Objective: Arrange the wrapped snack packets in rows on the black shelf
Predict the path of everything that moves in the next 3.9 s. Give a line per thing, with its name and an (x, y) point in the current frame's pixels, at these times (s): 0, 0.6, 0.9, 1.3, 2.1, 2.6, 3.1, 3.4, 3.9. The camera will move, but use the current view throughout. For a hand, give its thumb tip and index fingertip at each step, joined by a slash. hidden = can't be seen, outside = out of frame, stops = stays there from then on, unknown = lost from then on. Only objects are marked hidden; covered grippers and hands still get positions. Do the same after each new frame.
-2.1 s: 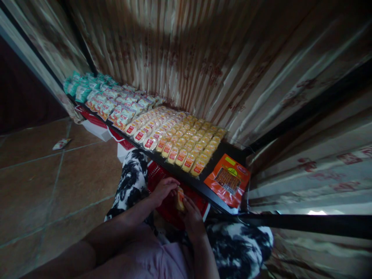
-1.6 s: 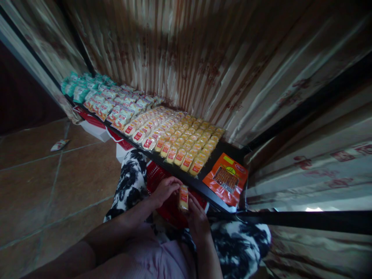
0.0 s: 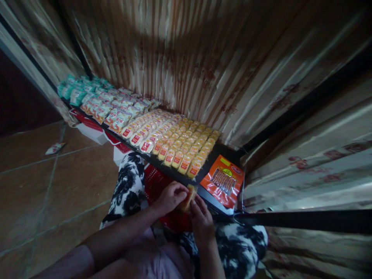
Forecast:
small yellow wrapped cake with red label: (188, 198) (195, 193) (195, 194) (197, 194) (192, 191) (190, 186) (193, 179) (193, 177) (192, 175)
left hand: (185, 194)/(189, 194) (193, 201)/(194, 195) (196, 206)/(196, 193) (193, 202)/(195, 195) (190, 195)/(191, 191) (184, 195)/(187, 187) (187, 184)/(191, 179) (186, 180)/(191, 175) (186, 177)/(190, 173)
right hand: (193, 200)/(192, 192) (198, 199)/(197, 191) (199, 199)/(198, 191) (203, 200)/(199, 192) (199, 197)/(197, 192) (191, 193)/(190, 187) (193, 184)/(196, 178) (192, 179)/(193, 178) (193, 177)/(194, 175)

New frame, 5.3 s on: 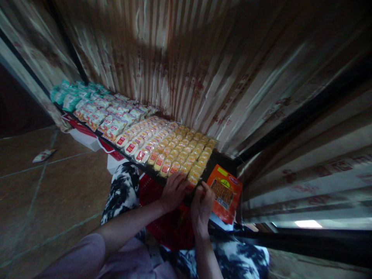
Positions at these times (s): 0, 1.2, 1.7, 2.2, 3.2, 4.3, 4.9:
left hand: (186, 189)/(189, 183) (190, 187)/(192, 179) (192, 188)/(197, 179) stops
right hand: (201, 188)/(202, 183) (205, 171)/(204, 163) (215, 166)/(211, 162) unknown

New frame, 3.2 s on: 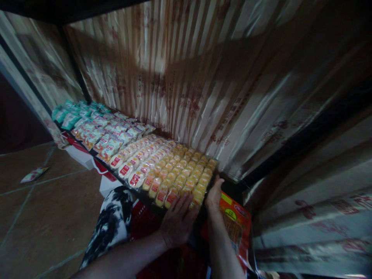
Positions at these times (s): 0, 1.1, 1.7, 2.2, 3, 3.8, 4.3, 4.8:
orange snack stick packet: (232, 228) (232, 228) (232, 228) (224, 225) (216, 245) (222, 249) (220, 250) (214, 252)
left hand: (192, 221)/(198, 207) (192, 220)/(198, 207) (192, 223)/(198, 210) (192, 240)/(200, 229) (200, 268)/(206, 256) outside/(212, 265) (207, 277)/(210, 250) (212, 261)/(213, 255)

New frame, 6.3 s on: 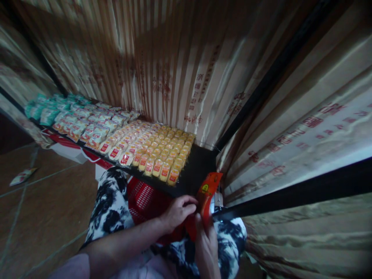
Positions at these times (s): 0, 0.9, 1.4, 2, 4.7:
orange snack stick packet: (205, 203) (201, 200) (200, 192) (206, 175) (204, 158)
left hand: (195, 206)/(200, 204) (187, 196)/(186, 190) (185, 187)/(185, 186) (192, 178)/(194, 169) (202, 165)/(196, 155)
right hand: (198, 213)/(202, 201) (205, 214)/(200, 206) (201, 208)/(213, 199) (204, 188)/(209, 180) (207, 167)/(207, 162)

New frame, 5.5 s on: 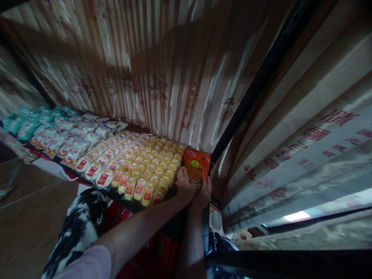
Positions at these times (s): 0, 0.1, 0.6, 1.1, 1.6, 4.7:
orange snack stick packet: (163, 254) (163, 254) (163, 254) (163, 254) (163, 254) (126, 244)
left hand: (191, 180)/(186, 168) (191, 179)/(186, 168) (191, 177)/(186, 166) (191, 177)/(192, 170) (191, 182)/(195, 180) unknown
right hand: (197, 181)/(201, 176) (198, 181)/(202, 176) (198, 181)/(201, 177) (199, 182)/(201, 176) (199, 185)/(199, 179) (135, 231)/(135, 227)

